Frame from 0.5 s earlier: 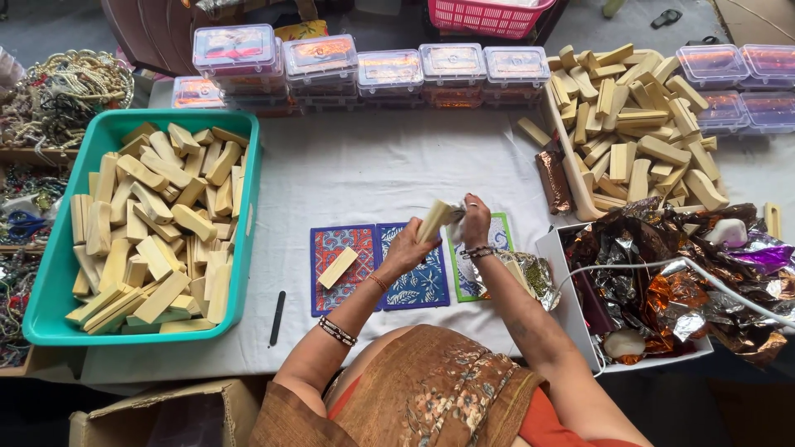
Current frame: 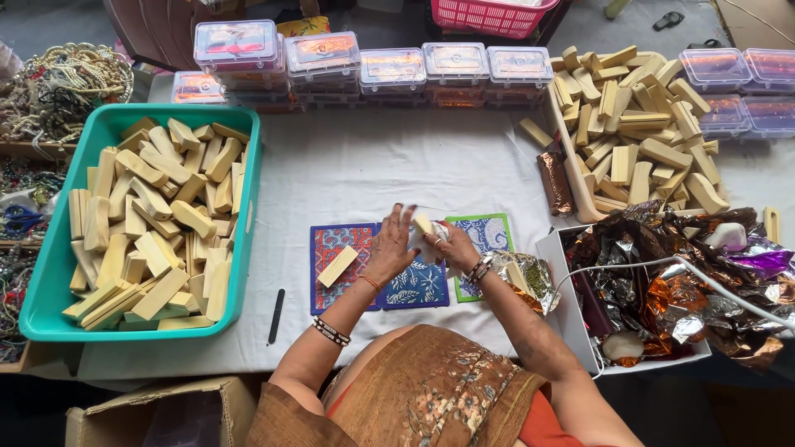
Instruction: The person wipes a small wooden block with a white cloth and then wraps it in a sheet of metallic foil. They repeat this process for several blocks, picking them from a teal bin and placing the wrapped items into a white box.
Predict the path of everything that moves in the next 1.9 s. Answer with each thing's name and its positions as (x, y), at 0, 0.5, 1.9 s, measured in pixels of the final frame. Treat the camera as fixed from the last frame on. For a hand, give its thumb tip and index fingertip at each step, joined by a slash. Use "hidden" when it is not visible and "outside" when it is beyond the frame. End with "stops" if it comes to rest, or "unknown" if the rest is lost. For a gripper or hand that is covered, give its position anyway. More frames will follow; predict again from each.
small wooden block: (424, 226) (412, 233) (392, 218)
small wooden block: (338, 266) (338, 266) (421, 219)
white cloth: (427, 243) (452, 232) (441, 220)
left hand: (419, 246)/(405, 207) (417, 246)/(399, 242) (429, 218)/(431, 220)
right hand: (426, 235)/(429, 227) (447, 218)/(456, 230) (457, 200)/(452, 193)

